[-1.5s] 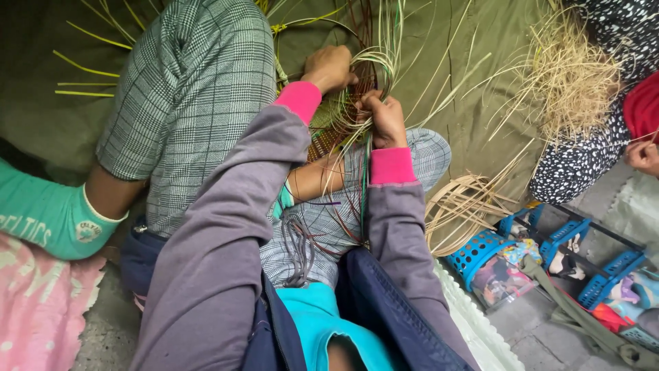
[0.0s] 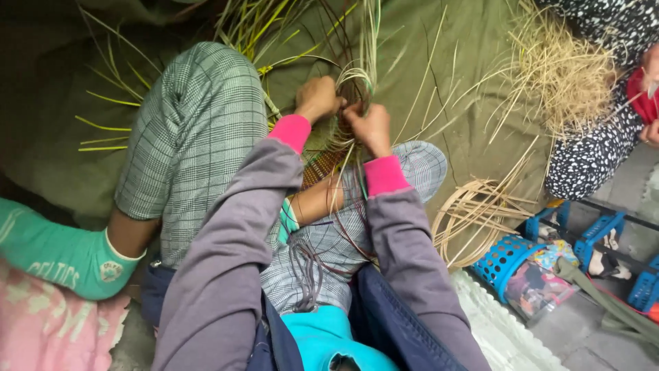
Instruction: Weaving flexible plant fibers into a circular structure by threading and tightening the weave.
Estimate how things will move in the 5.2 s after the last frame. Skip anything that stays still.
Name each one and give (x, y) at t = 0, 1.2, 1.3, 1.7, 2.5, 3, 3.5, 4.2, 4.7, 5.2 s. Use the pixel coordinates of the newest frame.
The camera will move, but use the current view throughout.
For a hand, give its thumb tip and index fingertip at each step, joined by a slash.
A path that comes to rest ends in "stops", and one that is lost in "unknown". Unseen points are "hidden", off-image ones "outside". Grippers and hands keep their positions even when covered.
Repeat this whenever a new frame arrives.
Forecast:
bundle of cream and brown fibers: (360, 78) (364, 70) (359, 71) (368, 79) (372, 70) (365, 77) (363, 88) (370, 70) (368, 74) (373, 84)
right hand: (348, 105)/(354, 115) (355, 93)/(359, 89) (352, 97)/(357, 91) (356, 109)/(356, 109) (364, 86)/(366, 74) (352, 106)/(355, 93) (345, 121)/(344, 126) (364, 95)/(361, 87) (357, 94)/(360, 90) (363, 110)/(368, 100)

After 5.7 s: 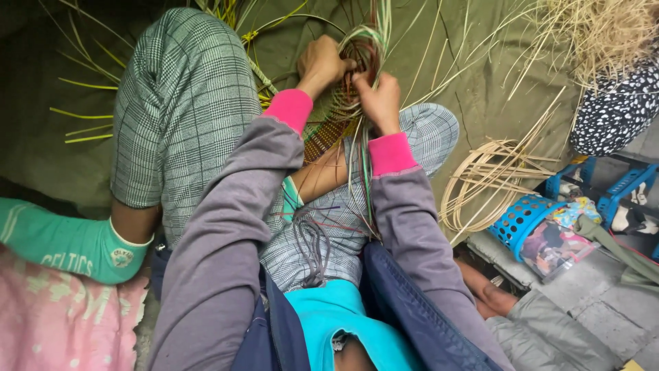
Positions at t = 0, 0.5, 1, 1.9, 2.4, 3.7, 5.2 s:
round woven fiber basket: (327, 109) (328, 108) (332, 105) (332, 103) (349, 118) (374, 115) (374, 115)
bundle of cream and brown fibers: (373, 36) (373, 36) (373, 22) (372, 36) (366, 29) (388, 15) outside
left hand: (350, 66)/(337, 62) (353, 67)/(338, 65) (349, 66)/(345, 60) (352, 58)/(342, 59) (348, 61)/(341, 56) outside outside
right hand: (358, 81)/(362, 82) (365, 66)/(366, 68) (361, 50)/(362, 41) (362, 77)/(363, 73) (356, 59)/(362, 49) (392, 63)/(400, 50) (470, 21)/(481, 8)

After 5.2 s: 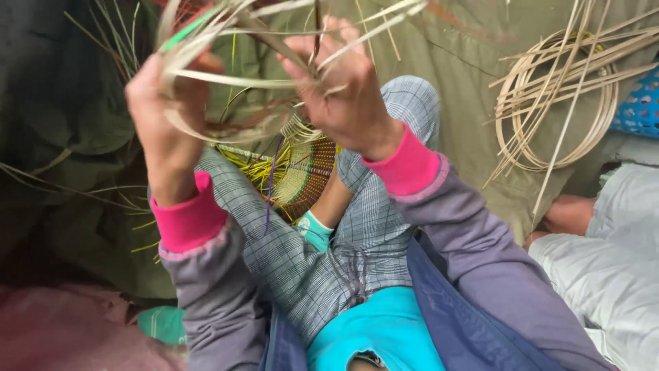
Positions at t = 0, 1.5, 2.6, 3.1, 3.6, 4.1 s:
round woven fiber basket: (297, 170) (297, 170) (293, 151) (289, 150) (296, 156) (305, 164)
bundle of cream and brown fibers: (237, 26) (231, 109) stops
left hand: (193, 69)/(213, 58) (251, 163)/(237, 147) (279, 143)/(278, 145) (281, 144)/(279, 144) (281, 147)/(279, 143) (284, 150)/(281, 149)
right hand: (287, 65)/(284, 53) (324, 82)/(319, 79) (315, 100)/(304, 87) (312, 107)/(300, 97) (329, 86)/(316, 69) (336, 100)/(334, 100)

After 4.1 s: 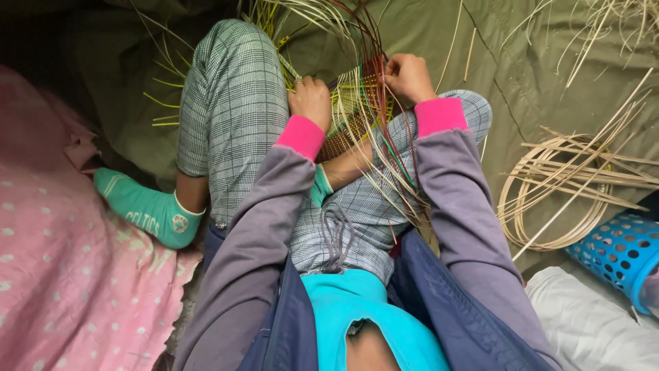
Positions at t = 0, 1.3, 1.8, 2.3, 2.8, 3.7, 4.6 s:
round woven fiber basket: (346, 103) (350, 90) (343, 93) (342, 78) (341, 79) (355, 76) (356, 82)
bundle of cream and brown fibers: (324, 19) (324, 19) outside outside outside stops
left hand: (317, 93)/(315, 90) (382, 97)/(389, 57) (378, 99)/(376, 85) (374, 95)/(387, 55) (374, 91)/(387, 61) (370, 63)/(382, 37) (375, 61)/(374, 41)
right hand: (388, 79)/(387, 78) (398, 37)/(391, 35) (344, 47)/(357, 31) outside outside (392, 37)/(383, 30) (391, 37)/(380, 34)

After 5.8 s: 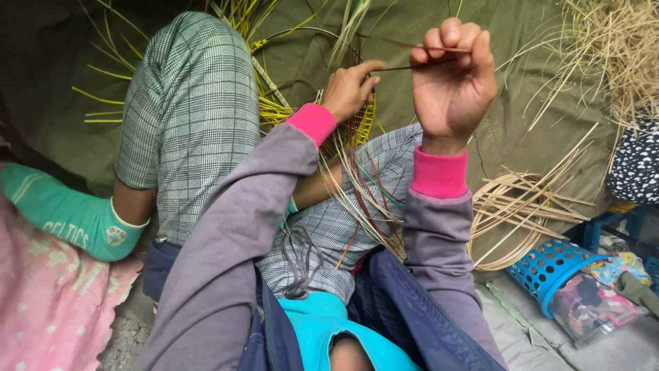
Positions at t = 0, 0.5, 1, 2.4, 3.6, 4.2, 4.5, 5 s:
left hand: (374, 82)/(383, 68) (336, 79)/(342, 89) (341, 67)/(343, 59) (365, 79)/(365, 81) (347, 64)/(347, 48) (370, 77)/(379, 70) (337, 74)/(346, 72) (326, 62)/(334, 56)
right hand: (486, 39)/(467, 53) (382, 64)/(378, 58) (367, 75)/(369, 69) (476, 44)/(501, 52) (401, 47)/(410, 37) (504, 56)/(519, 59) (388, 48)/(384, 37) (358, 67)/(356, 56)

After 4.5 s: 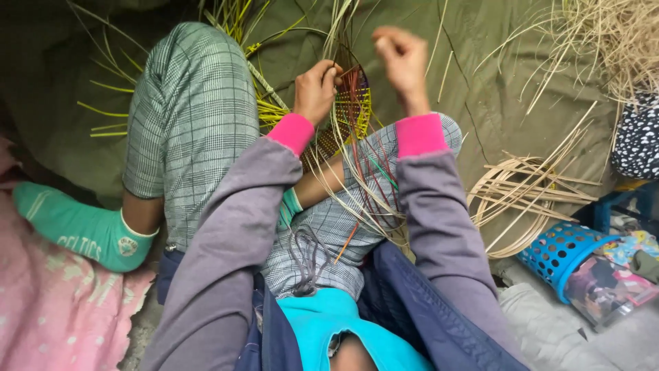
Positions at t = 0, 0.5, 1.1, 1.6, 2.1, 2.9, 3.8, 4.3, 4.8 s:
round woven fiber basket: (329, 105) (325, 109) (329, 110) (331, 112) (330, 115) (326, 114) (327, 115) (316, 116) (328, 113)
left hand: (331, 74)/(340, 71) (319, 63)/(326, 57) (335, 63)/(335, 47) (352, 74)/(355, 77) (316, 88)/(325, 94) (339, 72)/(341, 66) (342, 90)/(340, 93) (288, 97)/(286, 100) (322, 94)/(317, 90)
right hand: (381, 44)/(376, 34) (352, 66)/(349, 54) (390, 44)/(397, 32) (428, 40)/(455, 21) (358, 68)/(357, 65) (355, 73)/(356, 64) (267, 239)/(252, 234) (328, 93)/(324, 87) (295, 125)/(290, 122)

